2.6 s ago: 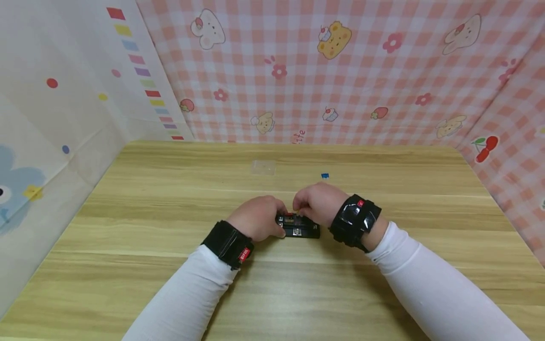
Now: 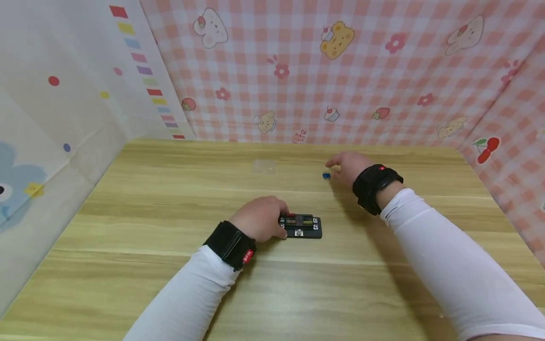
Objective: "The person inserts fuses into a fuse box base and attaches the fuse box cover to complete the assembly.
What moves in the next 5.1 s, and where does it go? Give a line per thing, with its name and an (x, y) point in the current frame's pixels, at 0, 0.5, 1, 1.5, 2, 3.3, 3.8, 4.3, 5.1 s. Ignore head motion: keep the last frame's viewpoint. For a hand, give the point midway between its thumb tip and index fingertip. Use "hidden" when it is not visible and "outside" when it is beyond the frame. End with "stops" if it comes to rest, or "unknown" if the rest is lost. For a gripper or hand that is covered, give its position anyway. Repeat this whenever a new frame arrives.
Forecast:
blue blade fuse: (326, 175) (326, 175) (324, 179) (306, 205) (305, 214) stops
clear plastic fuse box cover: (266, 166) (266, 166) (266, 166) (266, 166) (266, 166) (266, 166) (266, 166) (263, 166) (278, 172)
right hand: (325, 170) (323, 178) (322, 181) (306, 204) (304, 214) (293, 194) (278, 169) (266, 167) (281, 174)

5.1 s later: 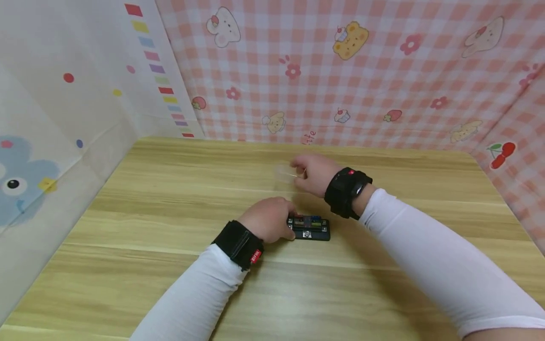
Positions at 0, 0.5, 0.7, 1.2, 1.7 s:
clear plastic fuse box cover: (288, 172) (305, 208) (306, 217) stops
right hand: (291, 174) (310, 205) (310, 214) (309, 220) (309, 221)

